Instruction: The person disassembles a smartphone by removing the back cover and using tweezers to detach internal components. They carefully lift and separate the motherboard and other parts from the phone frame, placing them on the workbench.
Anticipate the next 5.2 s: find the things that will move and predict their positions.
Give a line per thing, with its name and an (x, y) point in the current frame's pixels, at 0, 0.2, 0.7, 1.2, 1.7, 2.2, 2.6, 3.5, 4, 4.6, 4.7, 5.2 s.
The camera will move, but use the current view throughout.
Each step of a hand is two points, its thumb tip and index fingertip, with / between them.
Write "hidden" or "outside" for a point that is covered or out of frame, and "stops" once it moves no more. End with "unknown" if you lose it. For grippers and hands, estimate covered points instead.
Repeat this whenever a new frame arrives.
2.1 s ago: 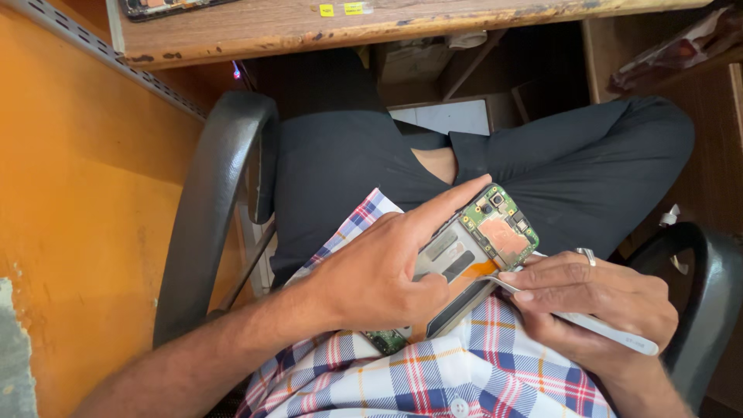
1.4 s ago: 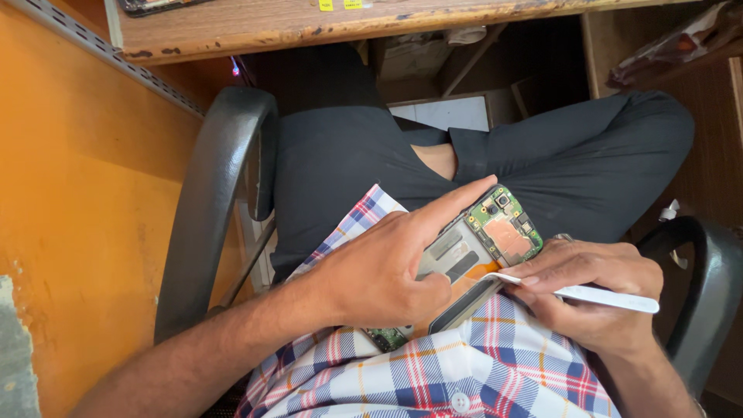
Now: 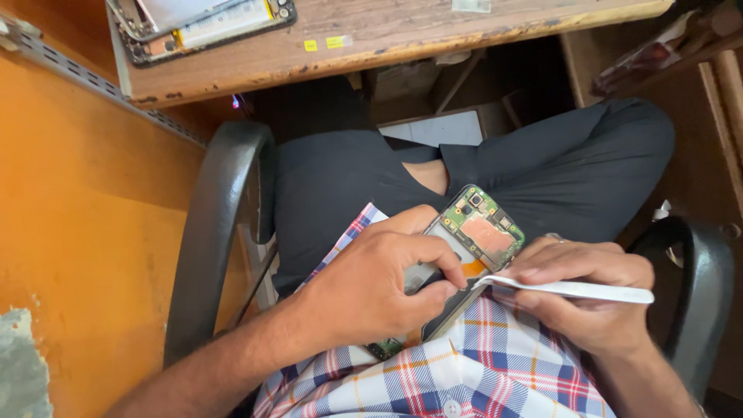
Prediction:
opened smartphone frame with green circuit boards: (447, 269) (448, 263) (440, 239) (446, 237) (449, 236) (440, 235) (446, 229) (451, 246) (448, 245) (454, 248) (452, 246) (444, 251)
curved metal tweezers: (567, 289) (620, 271) (508, 265) (477, 238) (483, 241) (493, 268) (524, 271) (519, 289) (518, 282) stops
orange flex ribbon cable: (469, 271) (471, 262) (455, 256) (452, 256) (458, 255) (450, 253) (462, 242) (467, 260) (465, 258) (471, 271) (471, 274) (466, 262)
left hand: (448, 294)/(454, 282) (446, 284)/(452, 276) (438, 271)/(455, 226) (443, 273)/(450, 220) (447, 267)/(463, 231) (448, 245)/(442, 237) (453, 256)/(468, 185) (458, 260)/(469, 254) (445, 266)/(462, 259) (458, 279)/(502, 246) (456, 280)/(491, 252) (446, 273)/(465, 272)
right hand: (522, 300)/(527, 274) (602, 285)/(580, 260) (494, 255)/(476, 209) (490, 241)/(483, 223) (475, 243)/(486, 233) (470, 283)/(473, 244) (477, 278)/(471, 280) (471, 294)/(465, 281) (475, 288)/(466, 276) (477, 286)/(464, 276) (476, 284)/(467, 280) (482, 285)/(471, 283)

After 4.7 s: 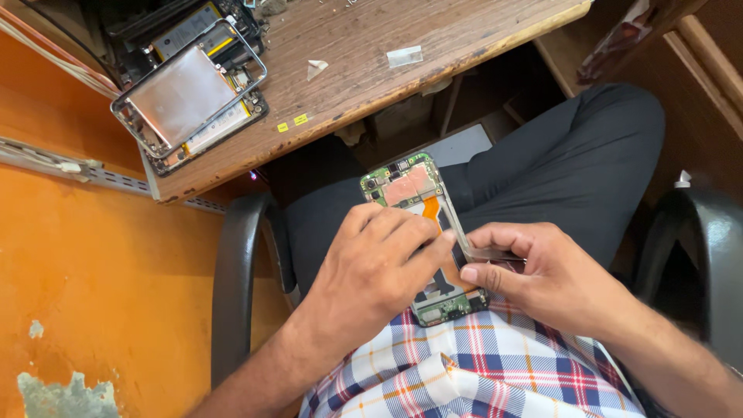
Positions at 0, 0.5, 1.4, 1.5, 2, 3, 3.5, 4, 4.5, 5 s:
opened smartphone frame with green circuit boards: (425, 239) (420, 245) (422, 245) (421, 247) (423, 246) (429, 229) (428, 239) (388, 116) (351, 23) (347, 17)
curved metal tweezers: (499, 255) (499, 255) (497, 255) (496, 257) (499, 256) (517, 231) (487, 224) (429, 66) outside outside
orange flex ribbon cable: (447, 260) (442, 251) (451, 276) (453, 279) (442, 251) (444, 236) (443, 247) (402, 128) (366, 30) (357, 18)
left hand: (428, 266)/(448, 234) (419, 262)/(432, 256) (436, 272)/(444, 267) (428, 271)/(446, 268) (439, 293)/(453, 267) (430, 261)/(428, 233) (433, 272)/(428, 239) (386, 150)/(380, 108) (357, 44)/(352, 20) (350, 39)/(340, 21)
right hand: (459, 269)/(455, 268) (467, 270)/(459, 270) (468, 273)/(459, 275) (467, 273)/(459, 275) (470, 270)/(462, 275) (487, 252)/(491, 229) (463, 212)/(454, 193) (422, 76)/(427, 51) (382, 1)/outside outside

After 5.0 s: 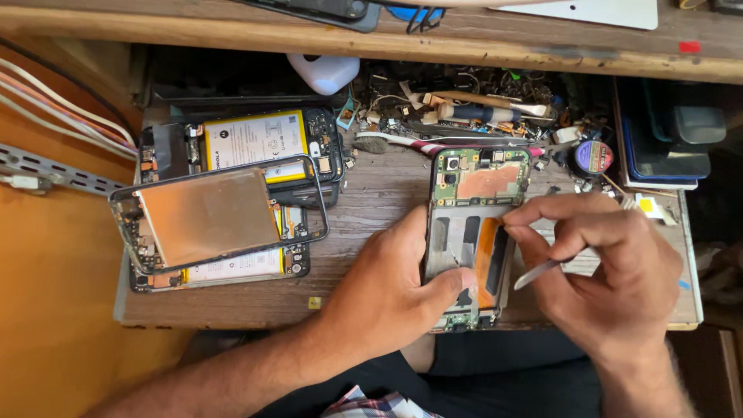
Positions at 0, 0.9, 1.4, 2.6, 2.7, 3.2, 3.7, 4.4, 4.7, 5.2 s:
opened smartphone frame with green circuit boards: (471, 239) (471, 237) (462, 229) (464, 233) (464, 233) (465, 232) (458, 230) (453, 230) (451, 228) (439, 217)
curved metal tweezers: (543, 269) (542, 288) (549, 321) (536, 278) (546, 293) (572, 354) (623, 364) (586, 220) (633, 241) (636, 316)
orange flex ribbon cable: (485, 258) (475, 256) (472, 251) (476, 255) (491, 263) (514, 303) (539, 347) (526, 238) (527, 230) (527, 230)
left hand: (466, 274)/(459, 230) (464, 273)/(459, 223) (458, 265)/(450, 224) (463, 269)/(455, 199) (458, 270)/(452, 201) (457, 270)/(451, 211) (453, 266)/(449, 200) (458, 264)/(448, 191) (455, 263)/(445, 191) (446, 250)/(443, 185)
right hand: (527, 241)/(566, 242) (516, 251)/(581, 268) (518, 276)/(592, 290) (527, 264)/(519, 260) (533, 273)/(536, 272) (573, 337)/(567, 326) (600, 331)/(607, 322) (568, 219)/(561, 181) (620, 237)/(621, 191) outside/(580, 386)

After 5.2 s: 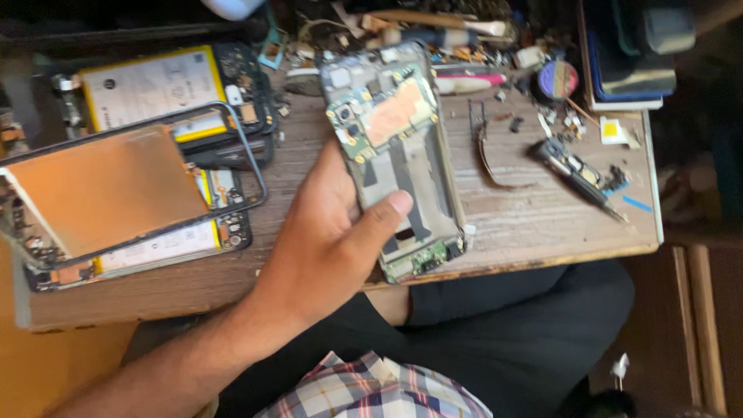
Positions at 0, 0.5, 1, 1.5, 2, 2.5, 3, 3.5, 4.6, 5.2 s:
opened smartphone frame with green circuit boards: (395, 165) (402, 176) (398, 170) (401, 166) (402, 174) (400, 174) (402, 175) (402, 179) (400, 179) (394, 141)
curved metal tweezers: (606, 249) (609, 328) (576, 287) (571, 280) (591, 278) (585, 315) (579, 302) (574, 273) (577, 306) (559, 206)
left hand: (404, 200)/(397, 128) (409, 210)/(403, 140) (408, 203)/(400, 141) (410, 202)/(399, 137) (403, 206)/(399, 133) (403, 206)/(397, 134) (408, 208)/(400, 143) (400, 207)/(401, 133) (402, 207)/(395, 134) (419, 192)/(363, 79)
right hand: (563, 354)/(551, 323) (677, 307)/(606, 291) (535, 275)/(541, 264) (533, 270)/(535, 263) (562, 271)/(562, 263) (530, 290)/(540, 286) (531, 282)/(540, 278) (552, 271)/(546, 263) (532, 290)/(549, 266) (510, 213)/(518, 166)

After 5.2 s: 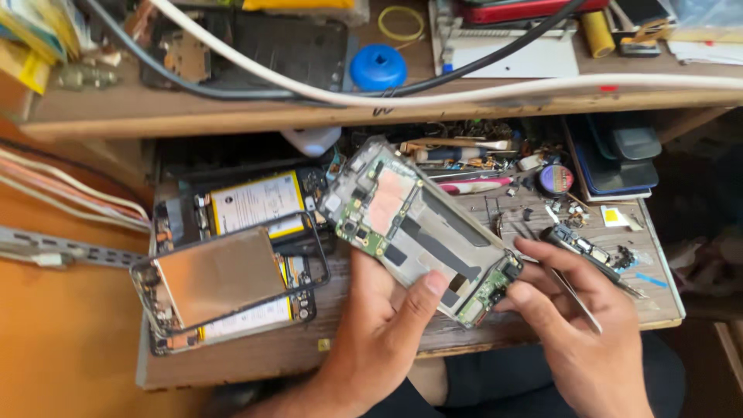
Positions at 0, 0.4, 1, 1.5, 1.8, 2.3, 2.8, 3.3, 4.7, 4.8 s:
opened smartphone frame with green circuit boards: (418, 232) (486, 266) (457, 322) (455, 311) (458, 310) (459, 307) (466, 310) (461, 308) stops
curved metal tweezers: (563, 282) (615, 246) (576, 260) (557, 301) (559, 302) (560, 295) (545, 311) (553, 301) (547, 293) (546, 290)
left hand: (437, 273)/(394, 193) (319, 237)/(410, 228) (449, 317)/(456, 270) (449, 315)/(447, 263) (449, 317)/(452, 264) (452, 314)/(454, 262) (451, 314)/(454, 267) (452, 316)/(457, 264) (453, 308)/(451, 258) (454, 309)/(450, 260)
right hand: (521, 289)/(524, 248) (586, 258)/(580, 226) (536, 240)/(535, 210) (540, 291)/(546, 267) (529, 284)/(535, 269) (535, 280)/(533, 266) (520, 295)/(533, 270) (529, 285)/(528, 271) (530, 277)/(524, 268) (533, 276)/(525, 265)

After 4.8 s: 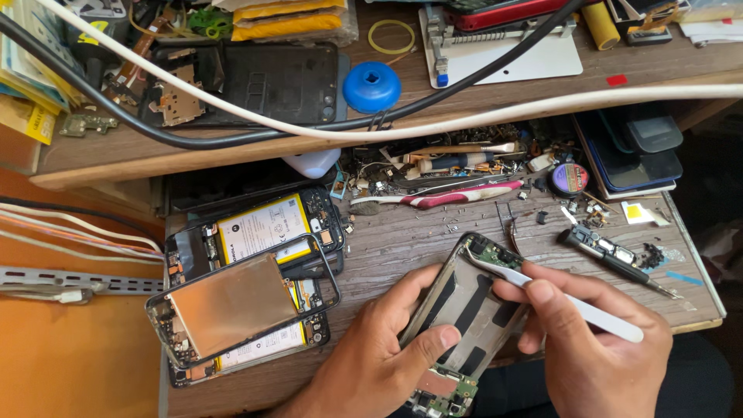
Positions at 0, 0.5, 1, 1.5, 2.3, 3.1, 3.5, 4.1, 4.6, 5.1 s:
opened smartphone frame with green circuit boards: (464, 323) (463, 322) (462, 321) (460, 324) (464, 324) (461, 317) (461, 317) (464, 328) (475, 341) (471, 378)
curved metal tweezers: (557, 297) (550, 301) (551, 303) (555, 298) (552, 300) (640, 291) (655, 290) (655, 299) (590, 319) (606, 366)
left hand: (457, 327)/(453, 272) (454, 329)/(456, 269) (455, 328)/(456, 272) (453, 330)/(457, 274) (453, 330)/(456, 273) (445, 318)/(455, 274) (445, 317)/(453, 280) (447, 327)/(454, 287) (469, 346)/(468, 289) (469, 338)/(467, 323)
right hand: (541, 283)/(533, 272) (530, 290)/(529, 274) (532, 290)/(533, 274) (531, 288)/(533, 269) (532, 292)/(530, 275) (604, 285)/(619, 262) (650, 279)/(629, 278) (650, 290)/(631, 275) (526, 288)/(528, 279) (545, 361)/(551, 342)

